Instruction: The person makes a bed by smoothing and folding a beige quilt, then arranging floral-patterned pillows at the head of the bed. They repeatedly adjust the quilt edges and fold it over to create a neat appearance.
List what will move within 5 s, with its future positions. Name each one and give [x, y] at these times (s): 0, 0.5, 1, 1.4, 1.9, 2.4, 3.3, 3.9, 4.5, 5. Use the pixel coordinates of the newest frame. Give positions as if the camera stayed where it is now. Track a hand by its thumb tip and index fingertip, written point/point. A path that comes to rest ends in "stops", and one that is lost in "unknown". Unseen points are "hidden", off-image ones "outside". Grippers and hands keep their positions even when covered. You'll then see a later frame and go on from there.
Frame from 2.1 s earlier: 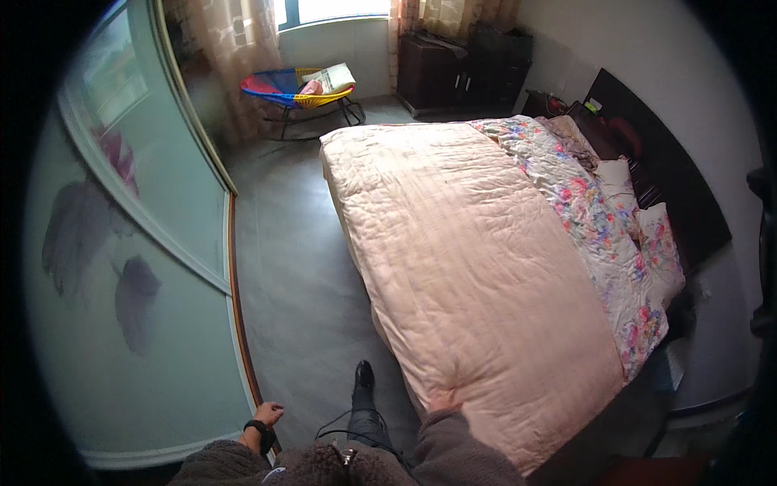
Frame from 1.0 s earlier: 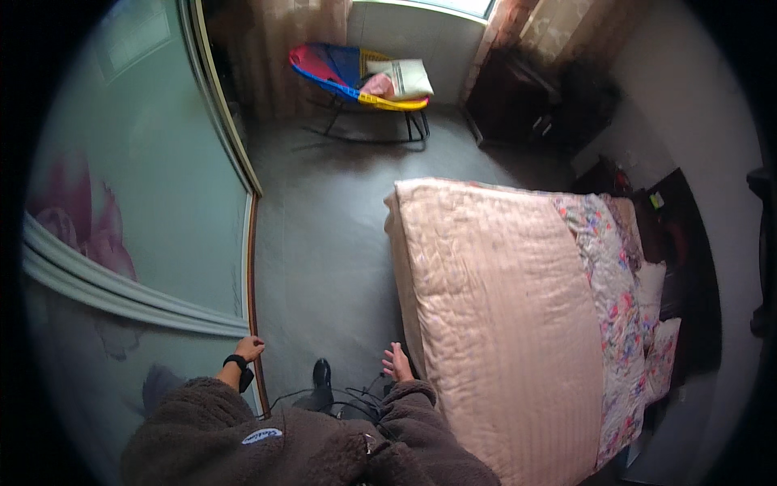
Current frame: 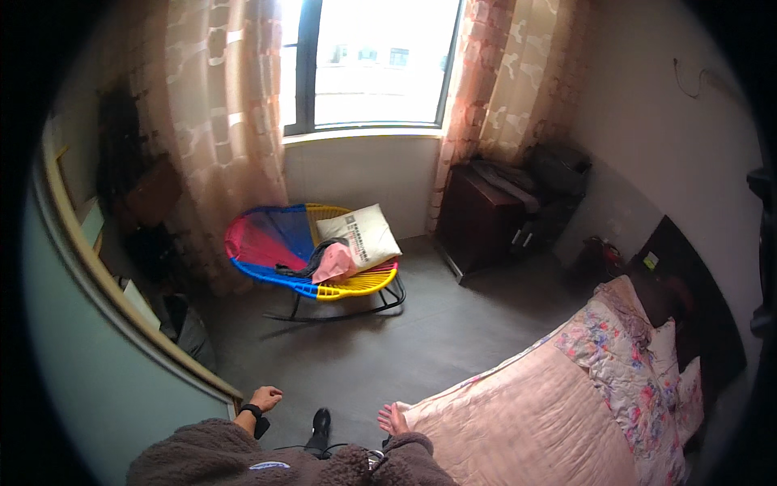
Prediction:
beige quilt with floral side: [552, 425] [552, 425] [552, 425] [552, 425] [552, 425] [552, 425] [554, 454] [551, 458] [550, 445] [560, 450]
left hand: [278, 398]/[277, 395] [275, 343]/[277, 346] [346, 304]/[344, 306] [436, 278]/[436, 279] [502, 284]/[500, 286] [538, 289]/[536, 290] [559, 330]/[556, 330] [554, 330]/[552, 327] [564, 326]/[559, 328] [581, 315]/[576, 323]
right hand: [396, 405]/[387, 408] [450, 408]/[446, 411] [458, 390]/[455, 393] [467, 378]/[462, 380] [506, 364]/[501, 365] [520, 365]/[515, 366] [512, 355]/[510, 358] [487, 372]/[483, 373] [489, 369]/[478, 368] [545, 349]/[542, 355]

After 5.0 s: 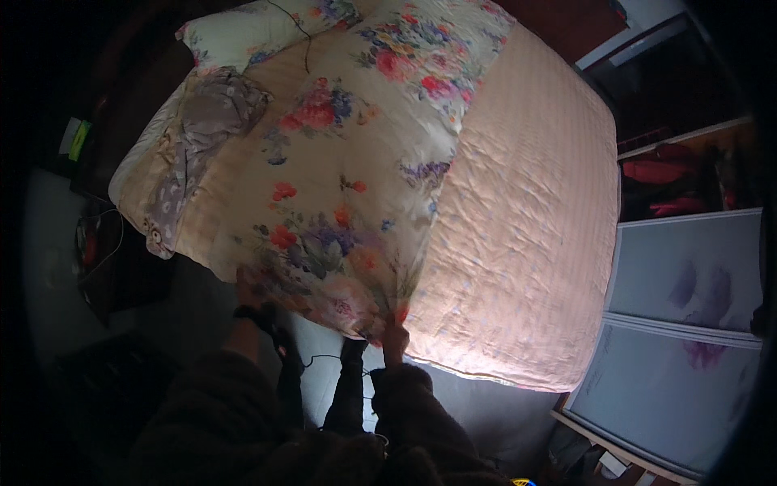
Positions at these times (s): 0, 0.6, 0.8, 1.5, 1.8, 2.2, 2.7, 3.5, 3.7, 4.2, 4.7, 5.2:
beige quilt with floral side: [455, 182] [434, 169] [416, 166] [447, 204] stops
mauve patterned pajama pants: [204, 134] [204, 134] [204, 134] [204, 134] [204, 134] [203, 134] [135, 217] hidden outside outside hidden outside
left hand: [239, 267]/[253, 264] [211, 272]/[219, 270] [211, 280]/[218, 282] [159, 317]/[162, 319] [143, 289]/[145, 289] [146, 251]/[150, 248] [130, 225]/[142, 215] unknown
right hand: [380, 321]/[387, 317] [383, 345]/[389, 356] [379, 354]/[392, 360] [238, 228]/[242, 229] [229, 151]/[239, 148] [203, 128]/[218, 105] [107, 251]/[113, 249] unknown

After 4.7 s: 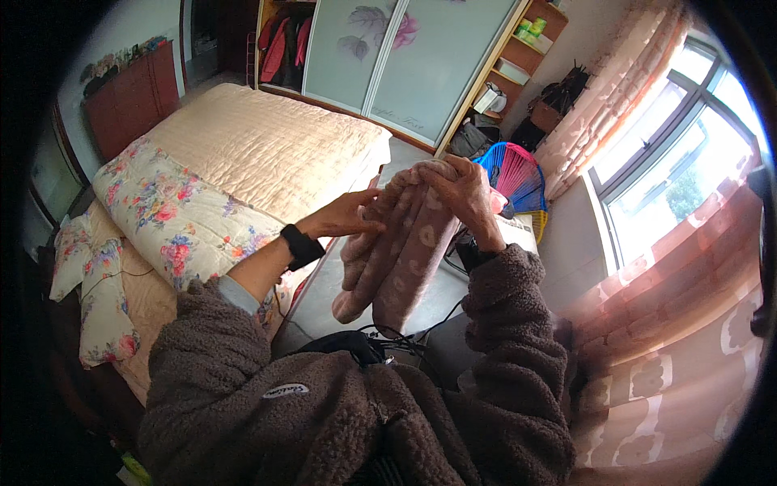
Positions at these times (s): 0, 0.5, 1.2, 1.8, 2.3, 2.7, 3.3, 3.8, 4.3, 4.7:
mauve patterned pajama pants: [407, 243] [375, 239] [386, 244] [398, 226] [407, 191] [409, 209] [381, 220] [362, 260] [382, 259] [386, 230]
left hand: [381, 227]/[388, 197] [310, 158]/[315, 157] [375, 191]/[368, 200] [341, 200]/[343, 192] [319, 234]/[347, 238] [333, 229]/[352, 226] [336, 192]/[325, 193] [330, 216]/[323, 207] [352, 215]/[354, 204] [348, 228]/[346, 215]
right hand: [429, 175]/[436, 178] [474, 229]/[491, 238] [426, 184]/[439, 204] [437, 169]/[444, 156] [469, 123]/[470, 109] [497, 146]/[499, 124] [431, 203]/[412, 198] [403, 240]/[405, 221] [418, 254]/[415, 229] [420, 210]/[420, 197]

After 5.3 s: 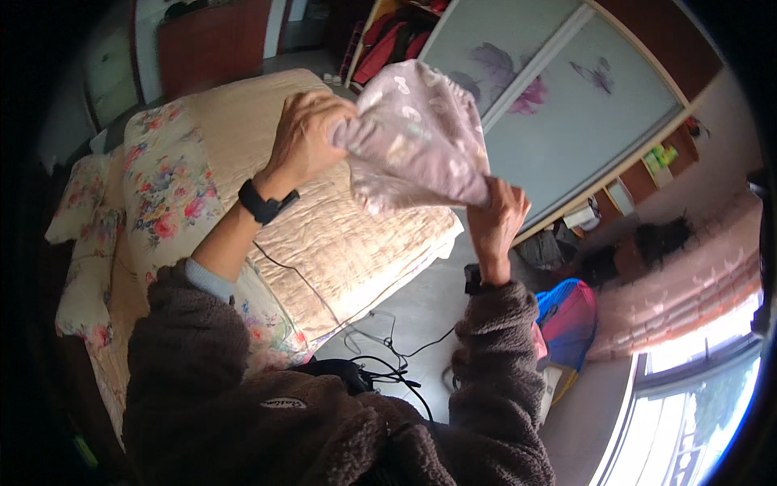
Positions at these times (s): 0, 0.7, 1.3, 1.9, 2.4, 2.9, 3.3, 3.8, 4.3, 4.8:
mauve patterned pajama pants: [415, 140] [335, 247] [330, 237] [324, 235] [248, 316] outside outside outside outside hidden
left hand: [351, 139]/[348, 125] [295, 285]/[289, 277] [290, 296]/[280, 289] [282, 355]/[278, 354] [257, 410]/[252, 406] outside outside outside outside [158, 455]/[156, 452]
right hand: [474, 199]/[481, 184] [359, 296]/[362, 289] [358, 255]/[369, 244] [342, 248]/[335, 250] [281, 292]/[267, 298] outside outside outside [136, 390]/[138, 392] [161, 348]/[162, 351]

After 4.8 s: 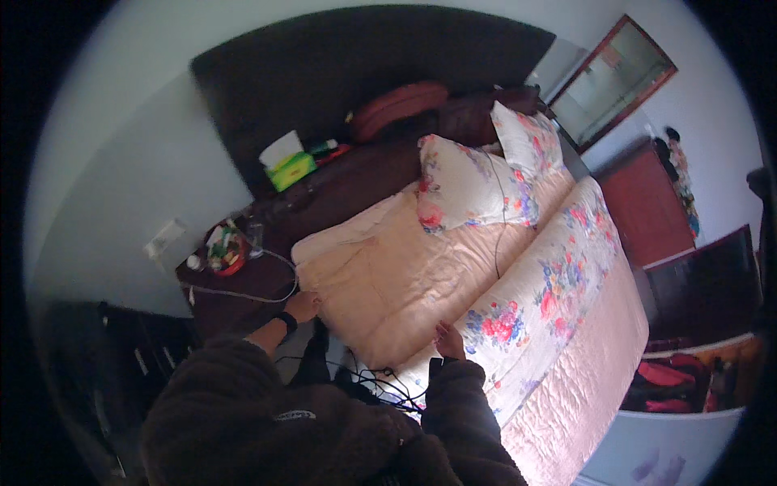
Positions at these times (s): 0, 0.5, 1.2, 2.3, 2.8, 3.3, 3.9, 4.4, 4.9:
floral pillow: [471, 188] [471, 188] [457, 190] [420, 222] [432, 228] stops
peach striped bed sheet: [395, 273] [405, 265] [378, 267] [351, 318] [347, 304] [351, 308] [354, 305] [348, 305] [354, 303]
left hand: [318, 307]/[319, 300] [331, 267]/[329, 253] [297, 251]/[289, 250] [288, 263]/[285, 264] [292, 265]/[287, 256] [290, 254]/[291, 246] [289, 241]/[284, 241] [285, 244]/[280, 243] [329, 267]/[326, 264]
right hand: [446, 323]/[440, 321] [426, 274]/[421, 276] [433, 238]/[428, 239] [455, 259]/[466, 261] [411, 321]/[428, 320] [352, 362]/[375, 346] [369, 356]/[370, 355] [356, 347]/[365, 344] [377, 334]/[394, 332]

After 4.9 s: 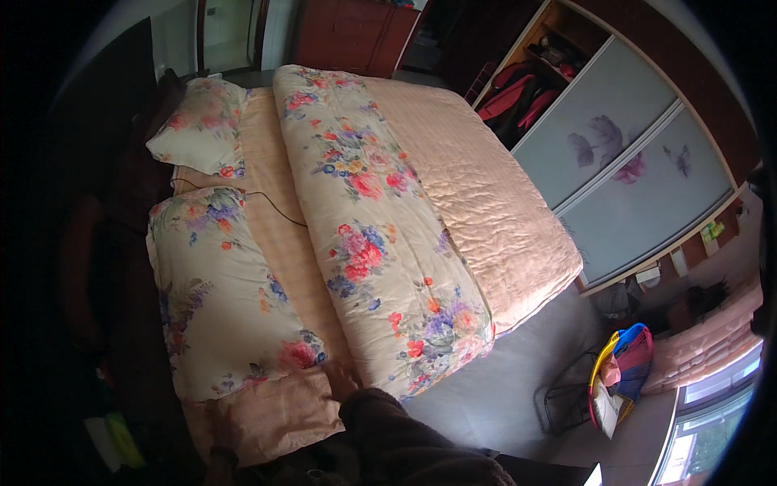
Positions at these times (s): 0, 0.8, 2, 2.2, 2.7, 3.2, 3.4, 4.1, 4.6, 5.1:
peach striped bed sheet: [279, 413] [297, 402] hidden hidden hidden hidden hidden hidden hidden hidden
left hand: [236, 421]/[232, 421] [284, 424]/[279, 423] [490, 317]/[484, 318] [522, 301]/[517, 302] [545, 294]/[539, 296] [550, 261]/[546, 264] [555, 229]/[551, 233] [530, 216]/[532, 219] [500, 162]/[499, 165] [492, 166]/[493, 169]
right hand: [322, 392]/[325, 373] [433, 399]/[429, 397] [597, 372]/[592, 374] [595, 370]/[591, 373] [619, 308]/[615, 311] [617, 262]/[614, 265] [609, 241]/[607, 244] [543, 147]/[541, 150] [514, 113]/[515, 116] [464, 109]/[466, 113]

